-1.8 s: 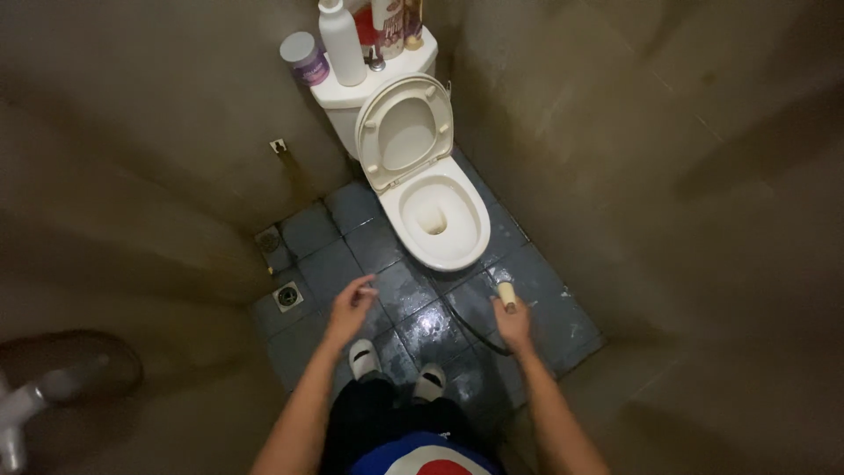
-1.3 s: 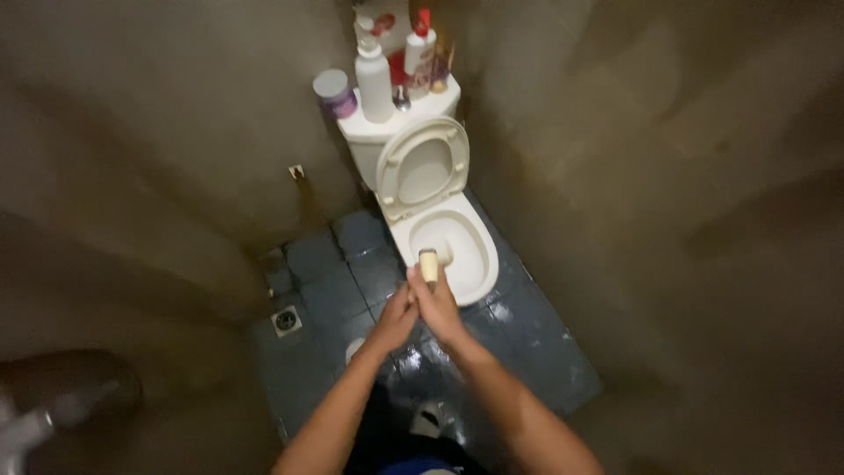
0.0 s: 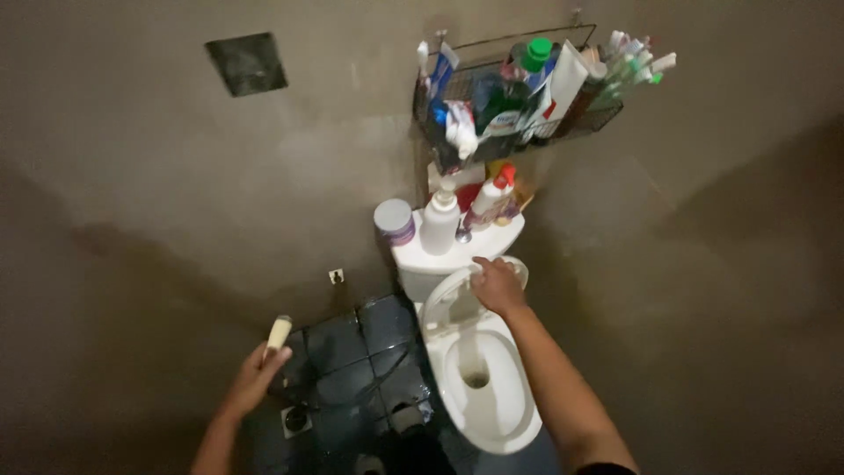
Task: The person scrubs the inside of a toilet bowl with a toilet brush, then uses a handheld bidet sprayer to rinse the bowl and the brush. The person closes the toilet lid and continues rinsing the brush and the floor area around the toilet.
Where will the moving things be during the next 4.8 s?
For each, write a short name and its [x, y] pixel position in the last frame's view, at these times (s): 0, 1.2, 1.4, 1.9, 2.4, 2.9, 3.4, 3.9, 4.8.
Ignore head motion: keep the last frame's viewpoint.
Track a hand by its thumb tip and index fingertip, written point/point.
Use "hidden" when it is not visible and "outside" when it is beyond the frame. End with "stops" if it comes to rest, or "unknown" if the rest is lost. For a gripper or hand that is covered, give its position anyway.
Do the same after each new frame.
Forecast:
cream handheld bidet sprayer: [278, 335] [312, 316] [293, 318] [284, 334] [283, 325] [272, 297] [239, 305] [186, 340] [205, 335]
rectangular dark scrub brush: hidden hidden hidden hidden [465, 227] [491, 265] [336, 294] [275, 306] [289, 285]
left hand: [287, 352]/[286, 358] [324, 323]/[321, 327] [309, 324]/[305, 336] [304, 335]/[300, 340] [303, 325]/[298, 332] [295, 295]/[284, 293] [267, 302]/[246, 297] [206, 347]/[183, 329] [215, 347]/[207, 320]
right hand: [475, 277]/[474, 258] [467, 247]/[466, 246] [463, 233]/[461, 227] [453, 231]/[460, 222] [470, 240]/[472, 216] [502, 281]/[511, 256] [351, 296]/[337, 263] [283, 307]/[272, 273] [301, 264]/[280, 253]

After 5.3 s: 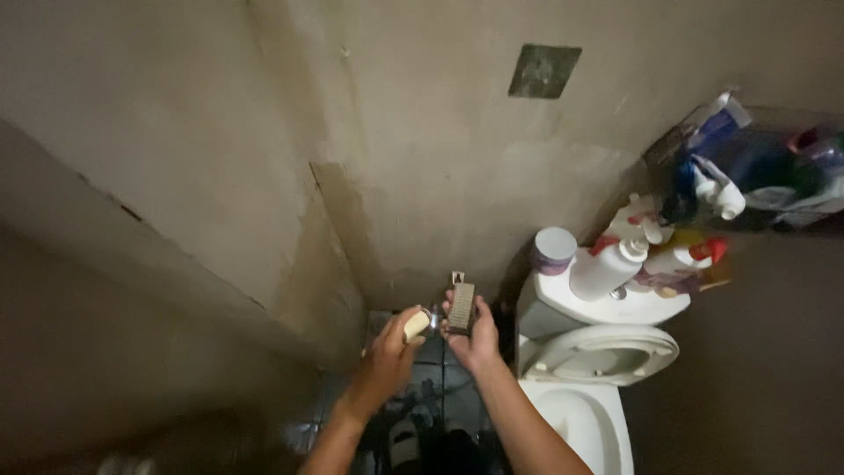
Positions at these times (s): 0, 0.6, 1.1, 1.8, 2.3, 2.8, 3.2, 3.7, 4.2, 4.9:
cream handheld bidet sprayer: [417, 325] [452, 332] [471, 309] [467, 301] [446, 294] [390, 279] [387, 297] [389, 306] [401, 303] [372, 346]
rectangular dark scrub brush: [462, 307] [463, 316] [460, 280] [455, 274] [450, 277] [463, 317] [444, 316] [445, 315] [452, 320] [445, 359]
left hand: [420, 339]/[420, 310] [455, 349]/[452, 322] [478, 326]/[472, 299] [471, 316]/[466, 288] [453, 310]/[443, 285] [401, 271]/[395, 268] [411, 287]/[395, 284] [415, 299]/[396, 295] [422, 294]/[410, 292] [391, 324]/[387, 337]
right hand: [477, 298]/[456, 289] [474, 301]/[457, 308] [474, 268]/[454, 267] [468, 261]/[450, 261] [460, 260]/[446, 264] [467, 305]/[465, 285] [450, 321]/[447, 293] [449, 324]/[449, 298] [449, 327]/[450, 300] [443, 354]/[440, 332]

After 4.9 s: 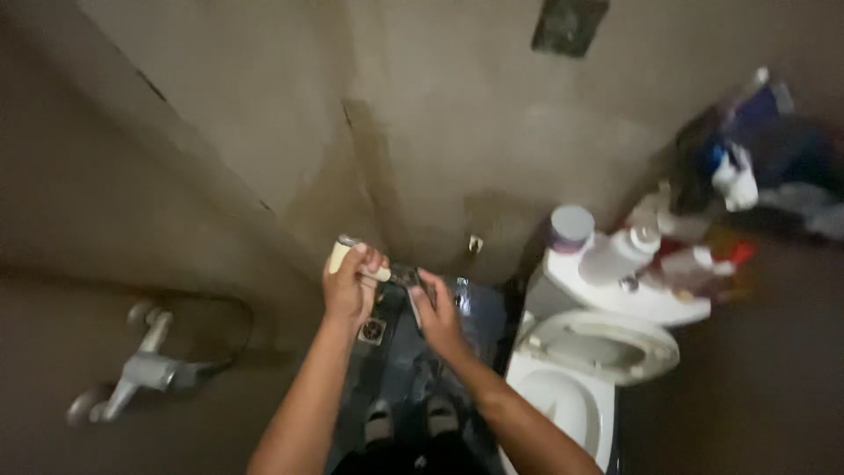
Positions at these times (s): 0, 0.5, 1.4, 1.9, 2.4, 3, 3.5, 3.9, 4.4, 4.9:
cream handheld bidet sprayer: [346, 259] [299, 269] [282, 274] [297, 277] [290, 282] [263, 270] [244, 265] [247, 267] [251, 267] [298, 267]
rectangular dark scrub brush: [418, 296] [377, 298] [358, 309] [361, 306] [367, 311] [400, 341] [419, 350] [418, 353] [419, 349] [428, 327]
left hand: [367, 245]/[361, 254] [321, 263]/[311, 260] [306, 273]/[291, 270] [321, 287]/[309, 270] [308, 299]/[302, 275] [263, 291]/[272, 262] [239, 284]/[253, 259] [240, 286]/[255, 262] [244, 284]/[259, 262] [317, 267]/[313, 268]
right hand: [416, 290]/[421, 272] [372, 305]/[381, 286] [351, 312]/[360, 290] [357, 312]/[364, 289] [360, 312]/[366, 295] [410, 332]/[416, 312] [433, 340]/[426, 320] [436, 346]/[426, 327] [437, 340]/[429, 324] [441, 315]/[427, 307]

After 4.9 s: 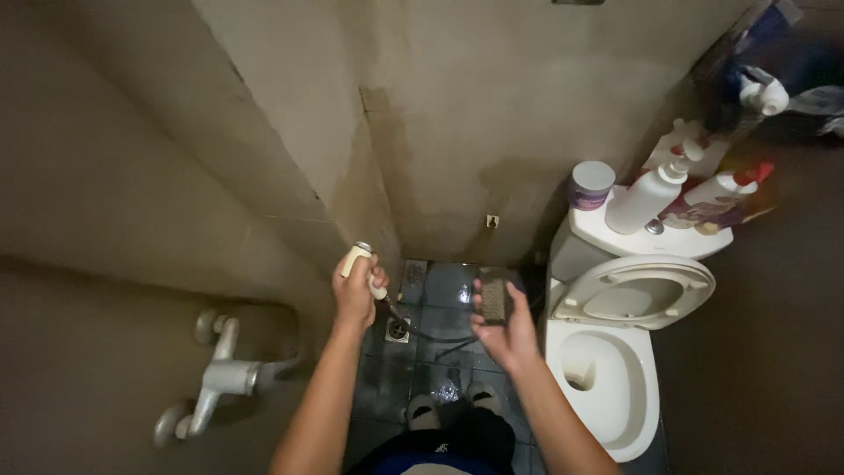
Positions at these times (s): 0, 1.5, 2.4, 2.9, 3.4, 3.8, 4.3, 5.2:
cream handheld bidet sprayer: [357, 261] [428, 243] [447, 262] [492, 256] [471, 280] [408, 351] [372, 374] [413, 390]
rectangular dark scrub brush: [493, 297] [434, 221] [628, 261] [663, 282] [650, 333] [647, 384] [631, 425] [603, 463]
white toilet lid with seat: [636, 293] [636, 293] [636, 293] [636, 293] [633, 316] [633, 345] [624, 358] [610, 379]
left hand: [376, 258]/[373, 260] [441, 242]/[429, 252] [453, 257]/[459, 266] [501, 245]/[506, 257] [486, 268]/[488, 281] [420, 341]/[426, 356] [391, 367]/[388, 373] [433, 392]/[427, 396]
right hand: [505, 282]/[486, 279] [438, 209]/[432, 224] [639, 253]/[659, 248] [670, 272]/[684, 261] [666, 333]/[691, 320] [663, 381]/[697, 380] [637, 416]/[686, 407] [601, 454]/[655, 462]

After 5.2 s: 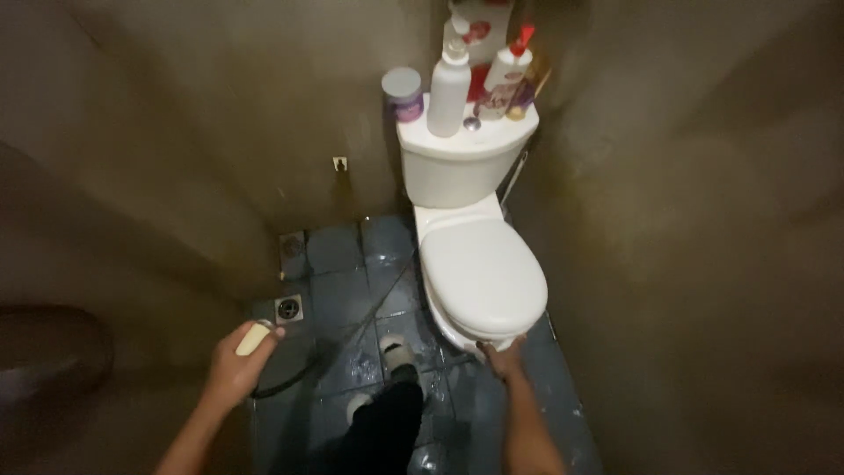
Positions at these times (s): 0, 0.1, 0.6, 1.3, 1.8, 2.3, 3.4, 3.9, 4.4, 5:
cream handheld bidet sprayer: [253, 339] [242, 340] [252, 355] [301, 362] [402, 372] [481, 364] [544, 383] [499, 353] [337, 342] [252, 294]
rectangular dark scrub brush: [485, 348] [485, 347] [473, 358] [549, 373] [601, 400] [664, 441] [650, 413] [633, 399] [620, 388] [453, 269]
left hand: [278, 334]/[274, 341] [268, 337]/[262, 347] [273, 347]/[270, 359] [326, 360]/[312, 371] [416, 377]/[405, 379] [491, 372]/[479, 371] [563, 396]/[544, 382] [517, 361]/[513, 359] [359, 332]/[359, 337] [259, 287]/[274, 298]
right hand: [480, 340]/[527, 331] [481, 335]/[525, 328] [487, 349]/[472, 348] [572, 370]/[543, 360] [625, 401]/[599, 385] [692, 443]/[657, 426] [677, 411]/[644, 396] unknown

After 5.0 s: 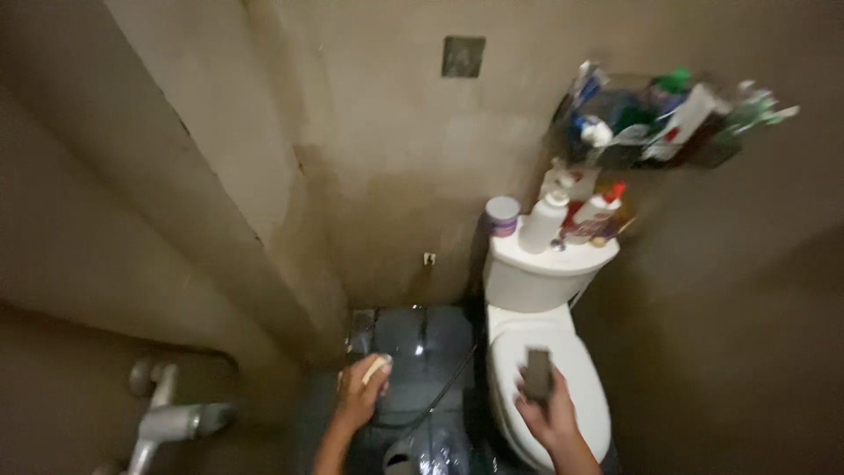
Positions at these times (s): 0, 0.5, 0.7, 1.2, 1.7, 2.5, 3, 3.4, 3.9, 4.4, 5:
cream handheld bidet sprayer: [376, 369] [361, 340] [337, 337] [303, 307] [350, 294] [371, 298] [360, 308] [334, 320] [321, 326] [289, 322] [319, 308]
rectangular dark scrub brush: [537, 375] [401, 306] [398, 311] [385, 318] [411, 301] [423, 301] [413, 307] [395, 314] [368, 331] [351, 323] [353, 329]
left hand: [385, 365]/[389, 376] [359, 343]/[358, 337] [326, 326]/[346, 332] [280, 294]/[306, 292] [325, 281]/[352, 278] [348, 287]/[365, 286] [338, 304]/[358, 301] [306, 317]/[335, 311] [304, 313]/[317, 311] [263, 316]/[295, 314] [336, 310]/[332, 308]
right hand: [545, 364]/[532, 362] [413, 292]/[395, 300] [409, 298]/[395, 307] [387, 325]/[386, 300] [415, 314]/[406, 293] [424, 309]/[414, 286] [416, 316]/[408, 292] [397, 326]/[389, 301] [369, 337]/[364, 317] [352, 330]/[349, 307] [352, 330]/[347, 314]

